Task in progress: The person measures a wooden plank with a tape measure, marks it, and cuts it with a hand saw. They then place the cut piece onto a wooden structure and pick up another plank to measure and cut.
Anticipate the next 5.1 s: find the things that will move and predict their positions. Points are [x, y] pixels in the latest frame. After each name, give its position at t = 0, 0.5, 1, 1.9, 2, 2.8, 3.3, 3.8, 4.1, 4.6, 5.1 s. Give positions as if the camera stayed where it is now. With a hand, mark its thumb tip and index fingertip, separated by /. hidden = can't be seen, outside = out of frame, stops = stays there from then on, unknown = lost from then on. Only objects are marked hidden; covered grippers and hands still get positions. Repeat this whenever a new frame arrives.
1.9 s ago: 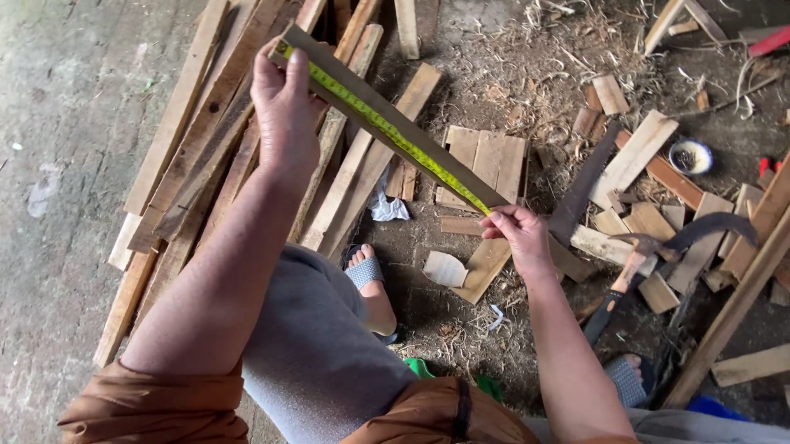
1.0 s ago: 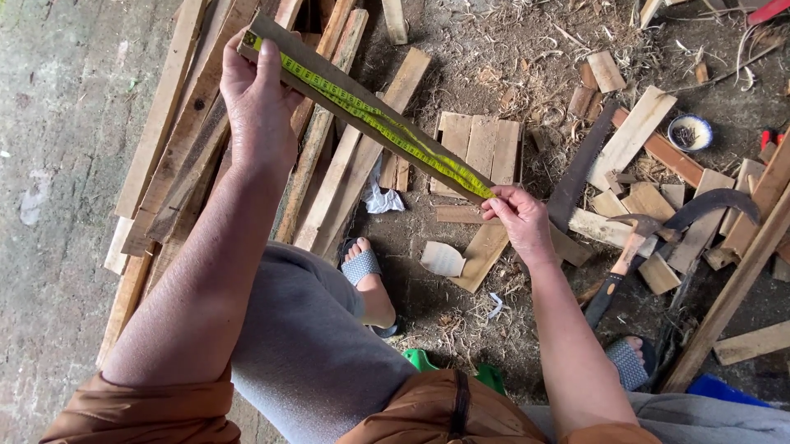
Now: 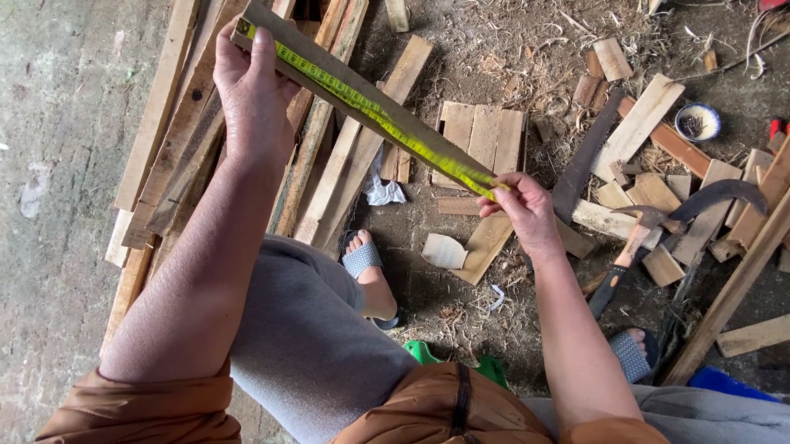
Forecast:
long wooden plank: [420, 131] [422, 130] [425, 133] [421, 131] [421, 132] [421, 130] [428, 143] [474, 203] [494, 212] [515, 199] [471, 163]
yellow tape measure: [370, 111] [375, 112] [371, 112] [369, 112] [371, 109] [365, 110] [358, 115] [367, 185] [428, 247] [432, 248] [414, 224]
left hand: [261, 35]/[261, 21] [260, 37]/[257, 22] [263, 38]/[261, 20] [263, 38]/[260, 21] [262, 38]/[261, 23] [255, 39]/[254, 23] [240, 40]/[242, 20] [472, 215]/[465, 183] [477, 216]/[461, 202] [482, 207]/[471, 200] [458, 171]/[449, 168]
right hand: [495, 193]/[492, 183] [516, 197]/[515, 188] [495, 192]/[495, 179] [490, 192]/[492, 187] [503, 184]/[505, 180] [491, 188]/[507, 176] [495, 193]/[495, 181] [474, 206]/[485, 194] [490, 211]/[495, 200] [518, 181]/[533, 164] [528, 266]/[544, 259]

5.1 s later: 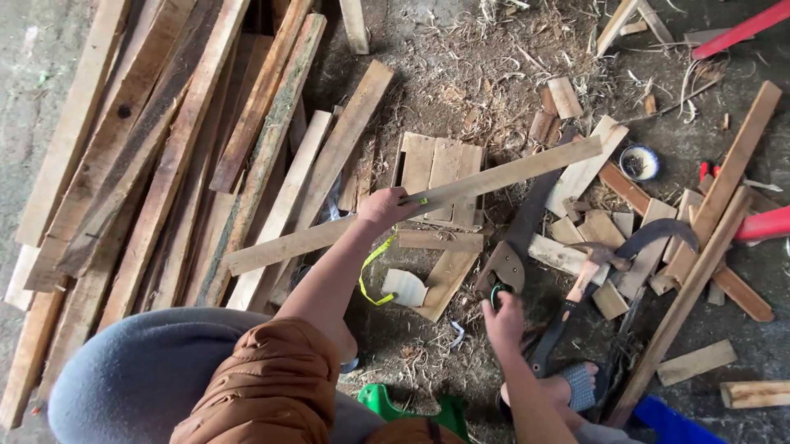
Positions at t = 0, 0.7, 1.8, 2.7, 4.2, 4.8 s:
long wooden plank: [430, 200] [447, 174] [466, 170] stops
yellow tape measure: [370, 261] [407, 220] [378, 195] [372, 180] stops
hand saw: [525, 224] [523, 231] [484, 191] [473, 189] [467, 185] [469, 195]
left hand: [416, 208]/[407, 203] [436, 177]/[423, 181] [456, 169]/[450, 160] stops
right hand: [483, 302]/[498, 295] [487, 314]/[501, 298] [497, 265]/[498, 265] [483, 262]/[486, 266] [471, 257]/[473, 262] [478, 275]/[480, 276]

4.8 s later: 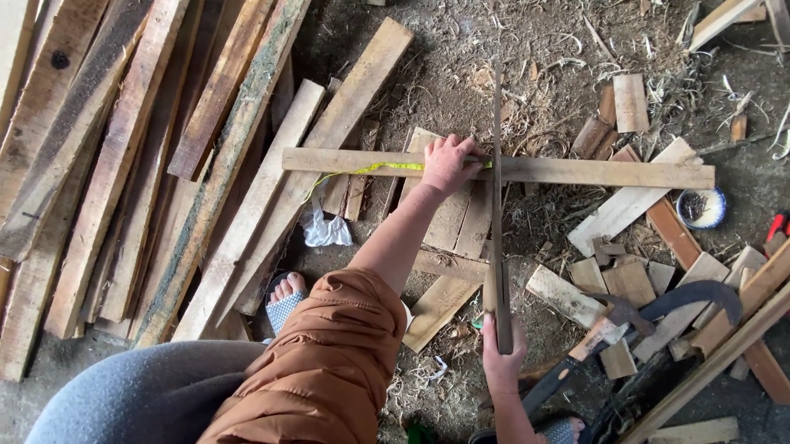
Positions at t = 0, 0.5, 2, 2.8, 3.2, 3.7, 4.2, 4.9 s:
hand saw: [497, 222] [504, 214] [501, 194] [505, 189] [507, 209] [507, 200] [504, 204] [504, 197]
left hand: [478, 167]/[477, 156] [477, 162]/[475, 155] [450, 174]/[442, 148] stops
right hand: [486, 318]/[489, 317] [496, 311]/[502, 307] [495, 279]/[494, 292] [497, 277]/[498, 273] [497, 301]/[503, 300] [496, 291]/[501, 293] [484, 295]/[485, 308] [493, 288]/[491, 302]

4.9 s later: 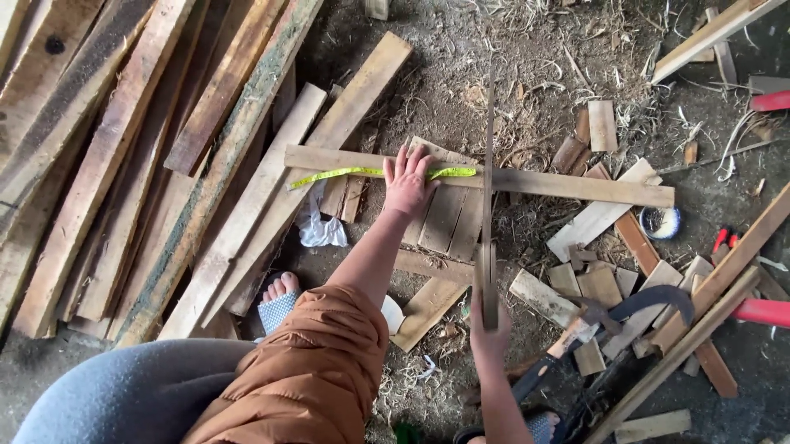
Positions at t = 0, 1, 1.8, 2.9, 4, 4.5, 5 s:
hand saw: [488, 210] [484, 238] [488, 195] [482, 243] [488, 178] [489, 190] [537, 258]
right hand: [474, 295]/[470, 308] [469, 331]/[471, 321] [473, 278]/[474, 297] [466, 343]/[469, 338] [476, 261]/[475, 277] [474, 277]/[471, 286] [536, 358]/[522, 367]

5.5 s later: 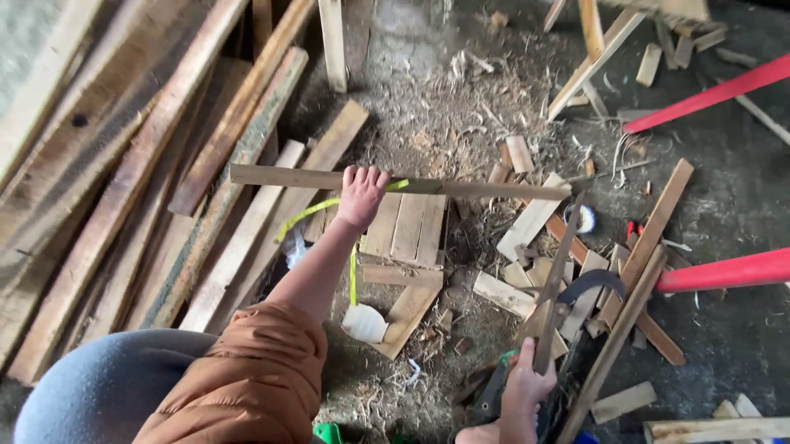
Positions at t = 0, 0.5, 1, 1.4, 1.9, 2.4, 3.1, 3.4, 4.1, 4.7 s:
long wooden plank: [407, 185] [439, 184] [513, 175] [552, 73] outside outside outside outside outside outside
yellow tape measure: [323, 205] [359, 207] stops
hand saw: [553, 281] [529, 294] [499, 281] stops
left hand: [383, 184]/[388, 168] [390, 168]/[394, 147] [418, 144]/[443, 127] [465, 46]/[465, 41] outside outside outside outside outside outside
right hand: [533, 343]/[527, 345] [483, 343]/[500, 348] [491, 283]/[502, 271] [727, 113]/[677, 119] outside/[573, 7] [535, 3]/[524, 19] outside/[566, 6] outside outside outside

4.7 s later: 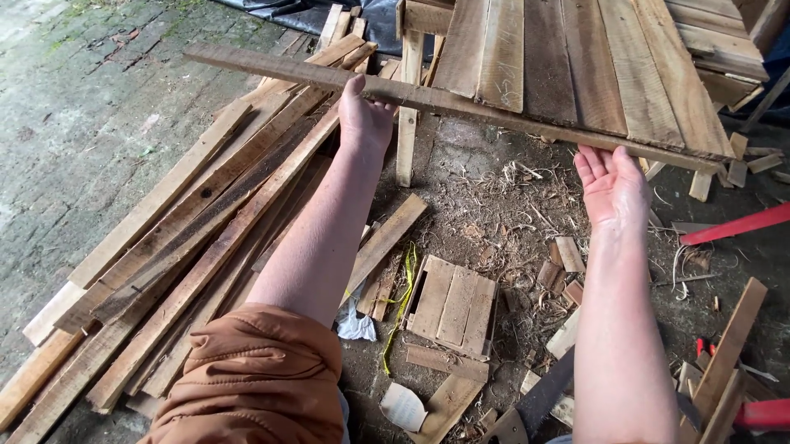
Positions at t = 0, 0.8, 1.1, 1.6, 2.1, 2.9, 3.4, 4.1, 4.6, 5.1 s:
long wooden plank: [457, 106] [456, 98] [451, 98] [450, 97] [453, 96] [441, 88] [443, 93] [471, 106] [528, 147] [638, 168]
left hand: [357, 78]/[364, 80] [365, 70]/[365, 72] [371, 73]/[367, 76] [367, 76]/[367, 78] [366, 72]/[367, 71] [367, 69]/[355, 66] [371, 74]/[357, 66] [383, 85]/[380, 84] [454, 95]/[441, 106] [475, 114]/[476, 101]
right hand: [621, 147]/[613, 138] [623, 144]/[617, 138] [625, 145]/[618, 139] [627, 141]/[617, 136] [625, 139]/[617, 134] [618, 143]/[611, 137] [623, 142]/[615, 137] [617, 138]/[614, 133] [585, 161]/[570, 168] [697, 192]/[675, 185]

